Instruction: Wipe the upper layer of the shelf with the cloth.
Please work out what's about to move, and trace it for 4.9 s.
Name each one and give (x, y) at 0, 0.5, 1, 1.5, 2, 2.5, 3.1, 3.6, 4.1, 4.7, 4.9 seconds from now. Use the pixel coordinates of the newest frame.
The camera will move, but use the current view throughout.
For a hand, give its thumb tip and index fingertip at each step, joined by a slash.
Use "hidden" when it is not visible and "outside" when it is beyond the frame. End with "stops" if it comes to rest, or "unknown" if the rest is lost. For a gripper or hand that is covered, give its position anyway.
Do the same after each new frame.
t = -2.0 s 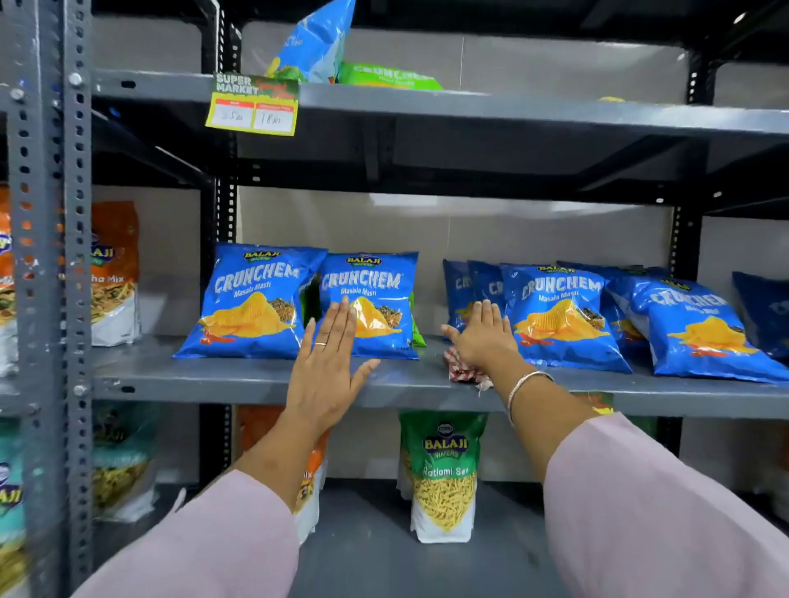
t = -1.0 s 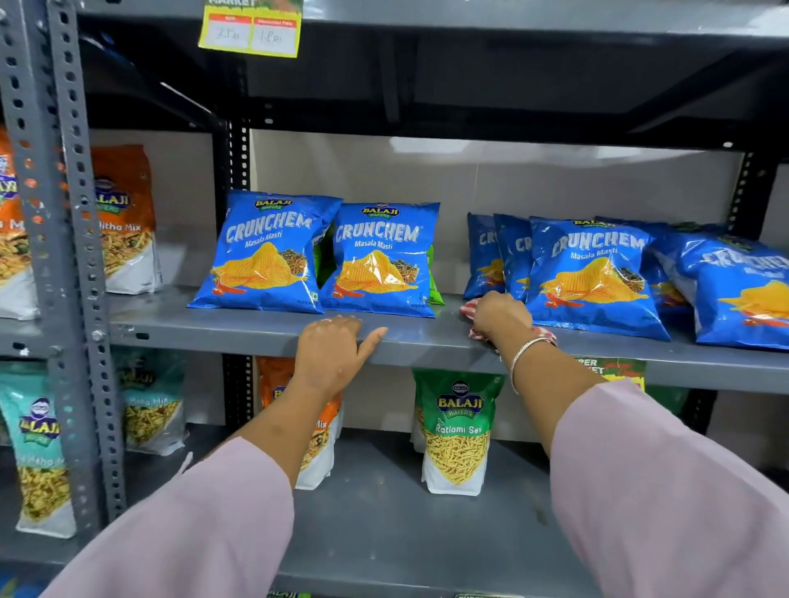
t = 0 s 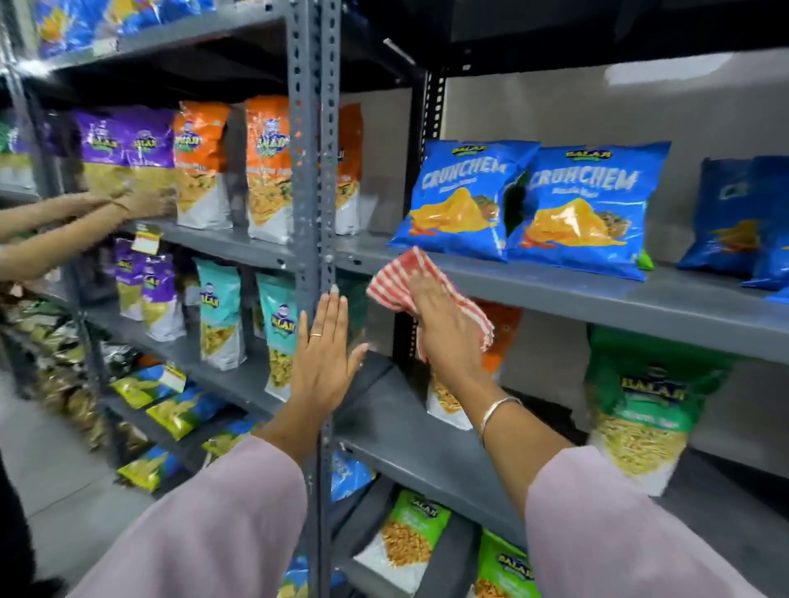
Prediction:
red and white checked cloth: (419, 296) (413, 364) (399, 411) (368, 415) (389, 410) (390, 411) (379, 391) (403, 374) (393, 389) (370, 447) (379, 424)
left hand: (368, 334)/(340, 300) (351, 279)/(329, 237) (356, 267)/(335, 228) (353, 264)/(333, 230) (354, 265)/(333, 230) (353, 268)/(334, 232) (354, 266)/(336, 232) (354, 267)/(337, 231) (354, 271)/(339, 232) (358, 274)/(333, 234) (385, 328)/(371, 284)
right hand: (430, 313)/(414, 273) (413, 375)/(416, 347) (388, 408)/(413, 398) (362, 414)/(362, 395) (387, 406)/(384, 399) (394, 402)/(390, 391) (375, 390)/(384, 375) (385, 389)/(404, 367) (383, 382)/(385, 363) (376, 452)/(368, 445) (366, 433)/(374, 408)

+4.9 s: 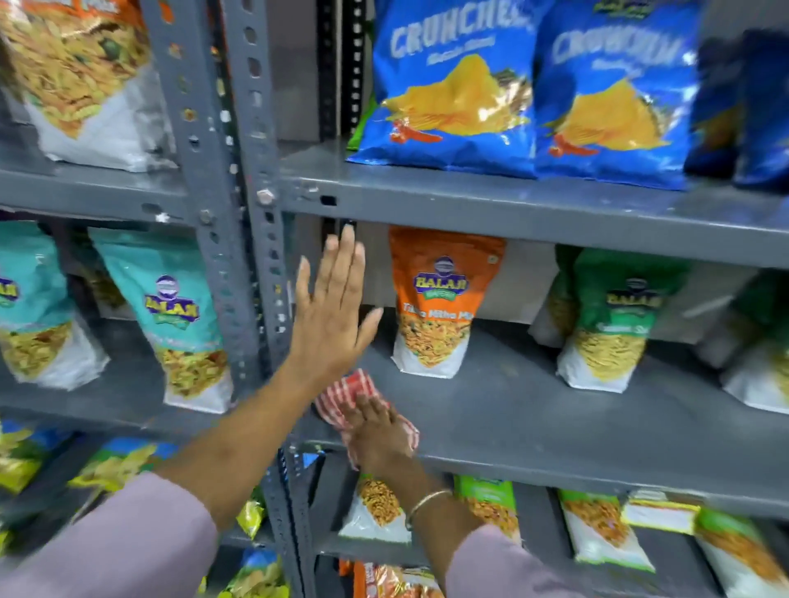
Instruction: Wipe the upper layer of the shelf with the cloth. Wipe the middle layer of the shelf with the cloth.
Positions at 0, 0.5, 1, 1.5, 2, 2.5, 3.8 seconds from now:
red and white checked cloth: (357, 407) (462, 415) (530, 390) (497, 341) (500, 402) (529, 400) (603, 426)
left hand: (378, 298)/(356, 236) (407, 404)/(379, 387) (433, 428)/(405, 424) (426, 438)/(406, 415) (425, 440)/(405, 417) (424, 438)/(404, 420) (437, 430)/(411, 403)
right hand: (347, 424)/(345, 389) (456, 439)/(453, 407) (521, 395)/(537, 377) (489, 357)/(474, 317) (500, 411)/(481, 390) (518, 408)/(513, 388) (586, 446)/(594, 402)

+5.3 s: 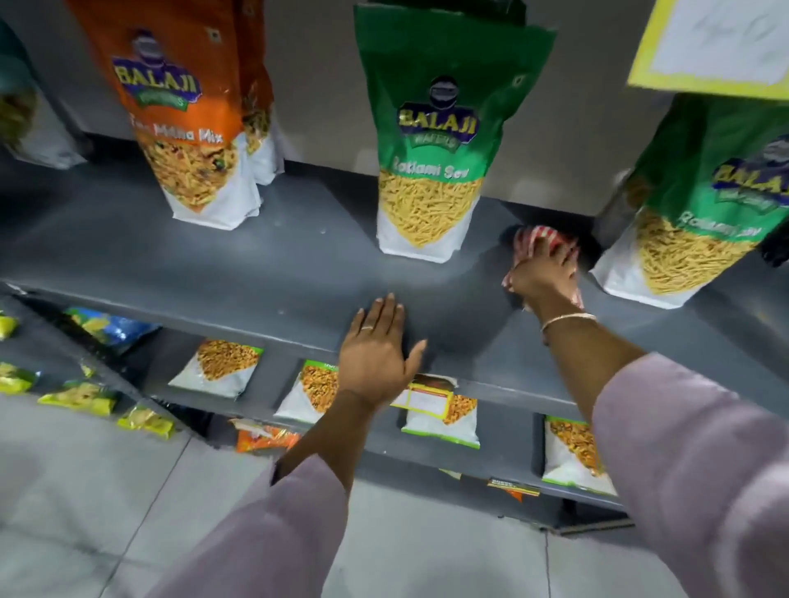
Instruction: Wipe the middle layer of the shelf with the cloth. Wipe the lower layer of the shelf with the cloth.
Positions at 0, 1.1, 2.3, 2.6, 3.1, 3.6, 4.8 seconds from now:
red and white checked cloth: (542, 259) (531, 351) (463, 291) (558, 318) (541, 321) (656, 345) (734, 309)
left hand: (421, 337)/(394, 311) (409, 343)/(393, 324) (409, 343)/(393, 323) (409, 341)/(393, 320) (411, 332)/(392, 311) (668, 378)/(596, 378) (685, 396)/(624, 360)
right hand: (509, 271)/(544, 230) (528, 356)/(498, 341) (447, 306)/(448, 273) (532, 321)/(560, 286) (526, 347)/(547, 294) (654, 378)/(653, 324) (720, 325)/(724, 281)

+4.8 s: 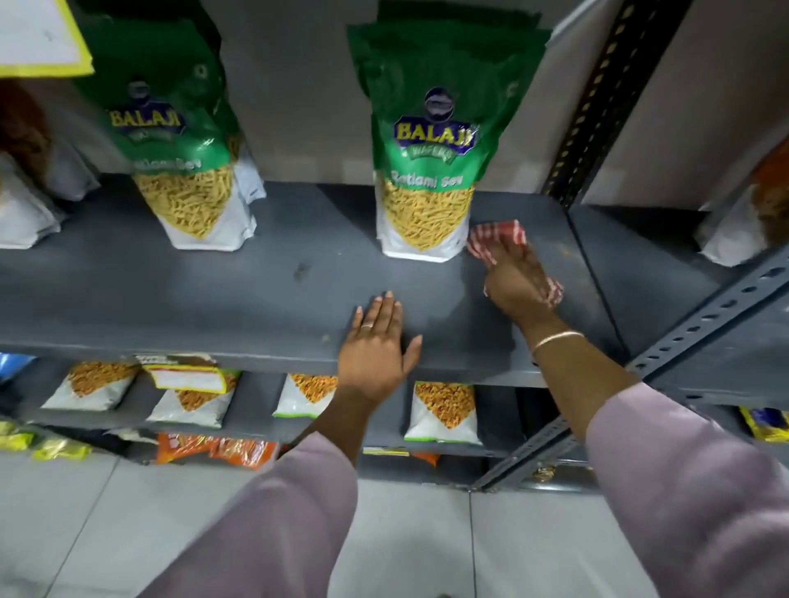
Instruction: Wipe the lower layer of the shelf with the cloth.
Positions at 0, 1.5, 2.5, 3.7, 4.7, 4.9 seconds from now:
red and white checked cloth: (508, 253) (592, 307) (531, 287) (496, 226) (494, 348) (478, 366)
right hand: (498, 270)/(498, 229) (560, 335)/(571, 334) (508, 288)/(520, 256) (478, 226)/(485, 202) (503, 363)/(502, 354) (476, 352)/(472, 328)

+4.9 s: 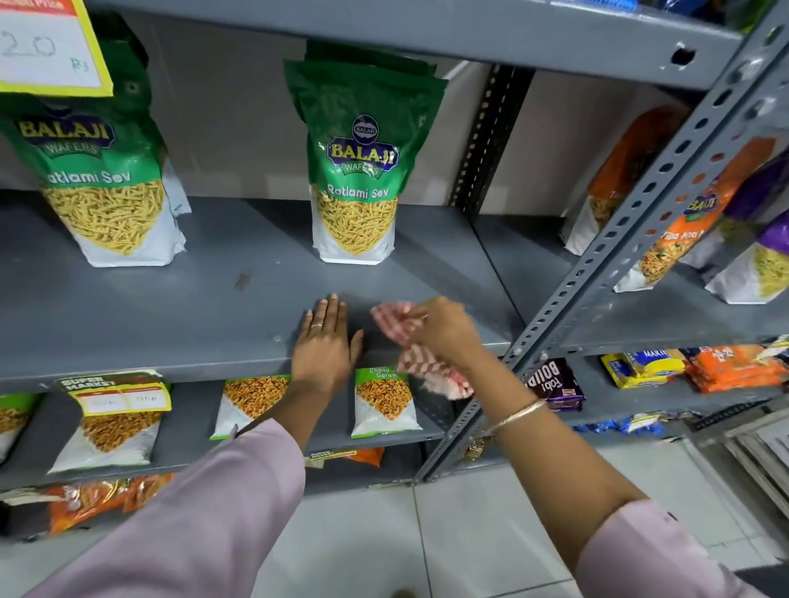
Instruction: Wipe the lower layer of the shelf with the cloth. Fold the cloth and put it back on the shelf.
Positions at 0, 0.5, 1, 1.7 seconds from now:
red and white checked cloth: (417, 345) (411, 326) (373, 304) outside
left hand: (356, 325)/(336, 300) (390, 309)/(371, 309) (371, 296)/(371, 293) outside
right hand: (414, 333)/(408, 315) (433, 312)/(440, 306) (380, 298)/(391, 286) outside

